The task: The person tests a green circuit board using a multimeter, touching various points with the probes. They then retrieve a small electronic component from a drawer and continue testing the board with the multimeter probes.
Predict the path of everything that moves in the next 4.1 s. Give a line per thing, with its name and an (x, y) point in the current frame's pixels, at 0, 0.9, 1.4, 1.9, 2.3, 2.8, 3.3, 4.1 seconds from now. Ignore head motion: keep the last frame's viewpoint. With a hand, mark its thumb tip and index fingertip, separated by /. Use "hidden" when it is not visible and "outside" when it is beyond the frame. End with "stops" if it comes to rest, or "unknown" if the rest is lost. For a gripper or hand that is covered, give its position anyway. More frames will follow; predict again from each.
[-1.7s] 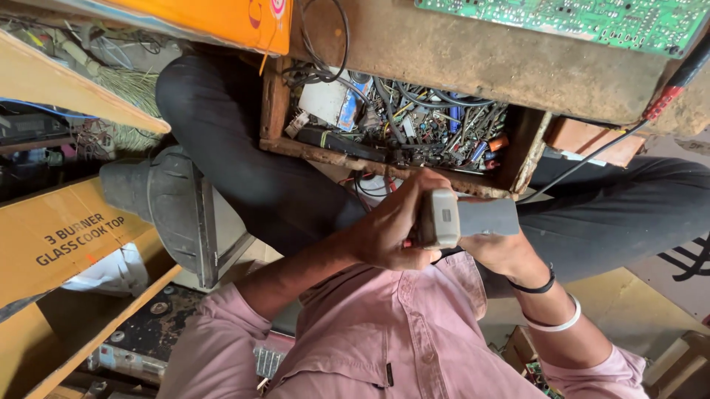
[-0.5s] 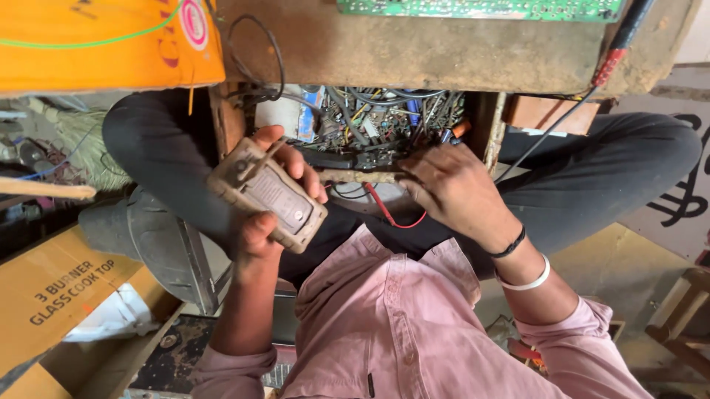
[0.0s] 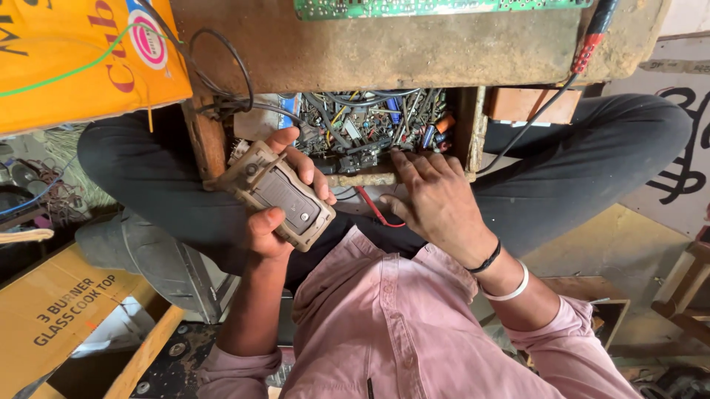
grey digital multimeter: (280, 196) (228, 177) (219, 178) (226, 179) (236, 180) (253, 187) (258, 180) (282, 181)
grey cable with plug: (355, 102) (355, 102) (355, 102) (355, 126) (326, 133) (319, 121) (328, 130) (328, 130)
left hand: (275, 211)/(290, 131) (221, 194)/(227, 115) (212, 196)/(215, 118) (224, 193)/(227, 117) (232, 196)/(237, 119) (253, 202)/(256, 122) (260, 196)/(265, 118) (285, 194)/(289, 117)
right hand: (386, 200)/(398, 149) (377, 206)/(376, 182) (374, 210)/(385, 187) (361, 182)/(375, 115) (378, 147)/(423, 84) (311, 212)/(315, 155) (421, 198)/(426, 152) (384, 201)/(390, 157)

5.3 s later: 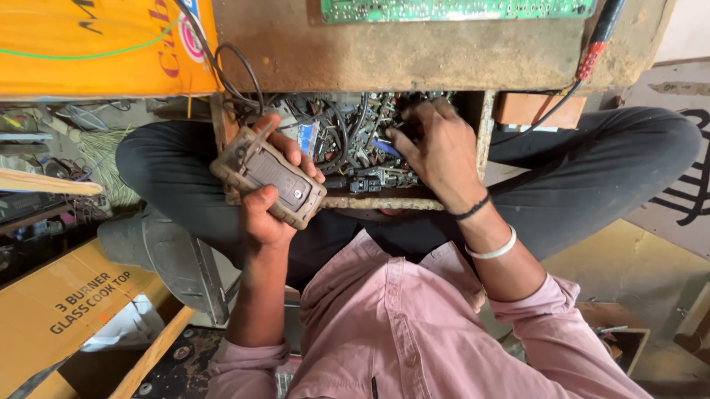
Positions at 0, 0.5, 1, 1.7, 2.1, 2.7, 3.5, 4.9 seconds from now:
grey digital multimeter: (268, 177) (251, 170) (170, 182) (217, 175) (246, 175) (313, 163) (219, 161) (218, 147)
grey cable with plug: (344, 135) (344, 135) (344, 135) (342, 134) (345, 135) (368, 142) (331, 164) (350, 186)
left hand: (271, 190)/(275, 118) (249, 183)/(252, 110) (168, 201)/(158, 116) (217, 190)/(215, 113) (254, 190)/(250, 111) (323, 178)/(329, 119) (243, 176)/(233, 120) (234, 150)/(205, 101)
right hand: (389, 137)/(407, 119) (368, 187)/(373, 177) (382, 175)/(368, 167) (356, 115)/(366, 103) (342, 163)/(355, 138) (350, 167)/(354, 137) (354, 114)/(376, 117) (387, 128)/(404, 135)

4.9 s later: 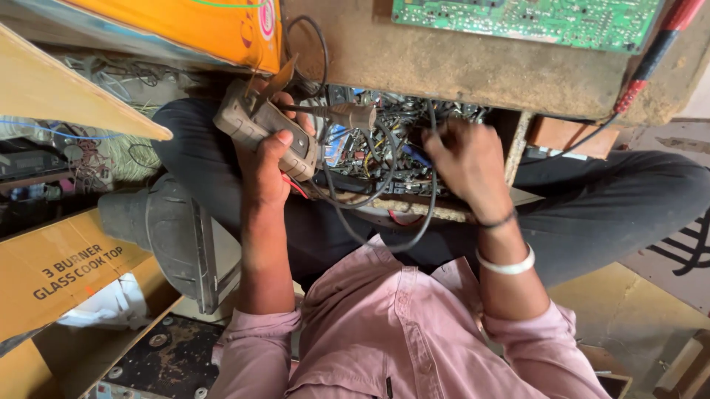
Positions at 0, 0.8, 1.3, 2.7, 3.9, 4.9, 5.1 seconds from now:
grey digital multimeter: (268, 131) (265, 122) (292, 126) (271, 134) (352, 174) (356, 179) (370, 156)
wooden drawer of small parts: (386, 153) (386, 153) (386, 153) (386, 153) (391, 146) (391, 128) (397, 107)
grey cable with plug: (383, 188) (400, 196) (400, 181) (383, 104) stops
left hand: (285, 136)/(263, 86) (287, 129)/(260, 78) (325, 140)/(300, 92) (270, 150)/(295, 94) (354, 200)/(383, 169) (361, 212)/(389, 168) (375, 180)/(397, 133)
right hand: (427, 137)/(441, 146) (456, 233)/(486, 246) (467, 160)/(490, 176) (407, 196)/(433, 185) (369, 219)/(371, 195) (376, 182)/(369, 173) (376, 147)/(367, 146)

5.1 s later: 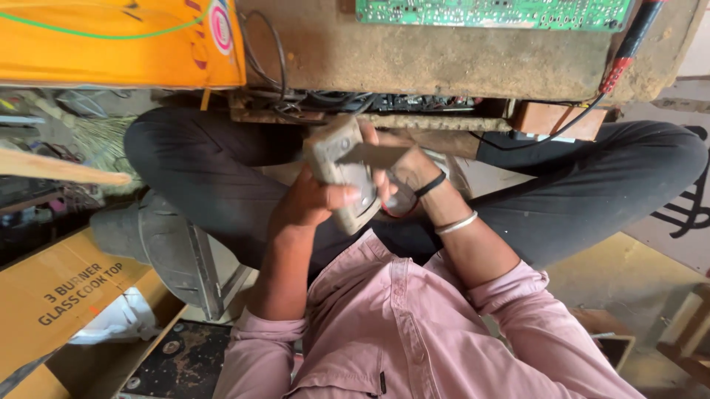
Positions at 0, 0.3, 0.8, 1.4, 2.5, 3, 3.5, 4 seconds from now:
grey digital multimeter: (344, 173) (331, 116) (378, 48) (375, 63) (380, 58) (383, 57) (330, 56) outside
wooden drawer of small parts: (372, 113) (391, 120) stops
small red metal strip: hidden hidden (431, 77) (417, 86) (418, 87) (419, 86) (443, 66) (440, 68)
left hand: (351, 198)/(369, 145) (307, 100)/(349, 67) (333, 22)/(387, 3) (370, 69)/(370, 52) (391, 83)/(370, 17) (393, 84)/(370, 10) (391, 78)/(283, 18) outside
right hand: (358, 151)/(350, 150) (400, 174)/(394, 178) (445, 84)/(448, 66) (421, 90)/(429, 82) (423, 86)/(430, 84) (423, 85)/(431, 78) (447, 70)/(451, 62) (445, 70)/(447, 63)

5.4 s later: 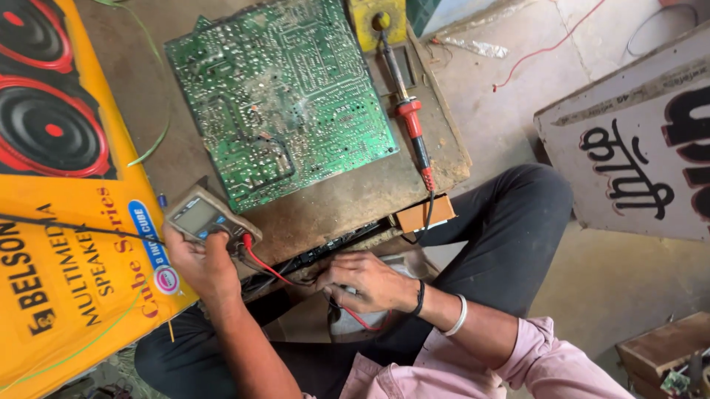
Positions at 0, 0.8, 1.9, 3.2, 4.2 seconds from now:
grey digital multimeter: (213, 222) (193, 229) (191, 229) (191, 231) (195, 227)
small red metal strip: (346, 289) hidden (443, 230) hidden hidden
left hand: (216, 230)/(191, 206) (198, 241)/(177, 210) (200, 236)/(173, 204) (198, 243)/(169, 208) (204, 238)/(174, 209)
right hand: (333, 290)/(323, 283) (426, 252)/(426, 266) (433, 222)/(431, 211) (435, 217)/(426, 224) (440, 215)/(426, 223)

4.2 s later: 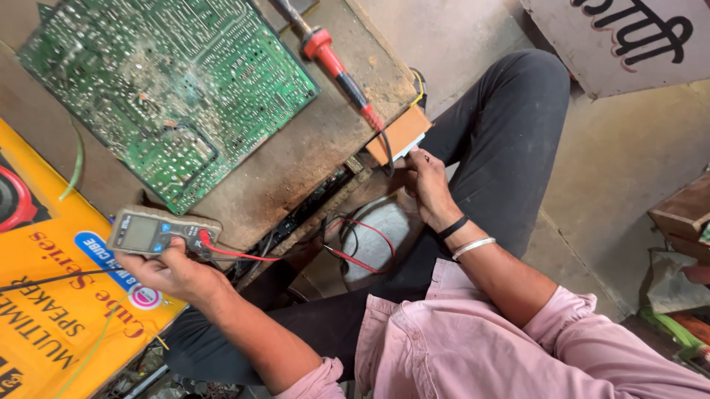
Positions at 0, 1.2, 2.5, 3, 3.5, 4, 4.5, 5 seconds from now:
grey digital multimeter: (164, 235) (148, 229) stops
small red metal strip: hidden (312, 241) (255, 177) stops
red and black probe leads: (355, 246) (355, 246) (354, 248) (359, 245) (370, 231) (366, 242) (347, 242) (363, 254)
left hand: (172, 244)/(130, 226) (161, 242)/(81, 243) (175, 273)/(107, 296) (277, 286)/(255, 278) (360, 283)/(344, 274) (349, 260)/(350, 259) (339, 256)/(333, 244) (342, 277)/(338, 253)
right hand: (415, 146)/(403, 159) (313, 236)/(301, 233) (350, 291)/(329, 262) (357, 273)/(347, 265) (372, 270)/(367, 262) (341, 276)/(335, 275) (325, 283)/(311, 292) (349, 311)/(341, 318)

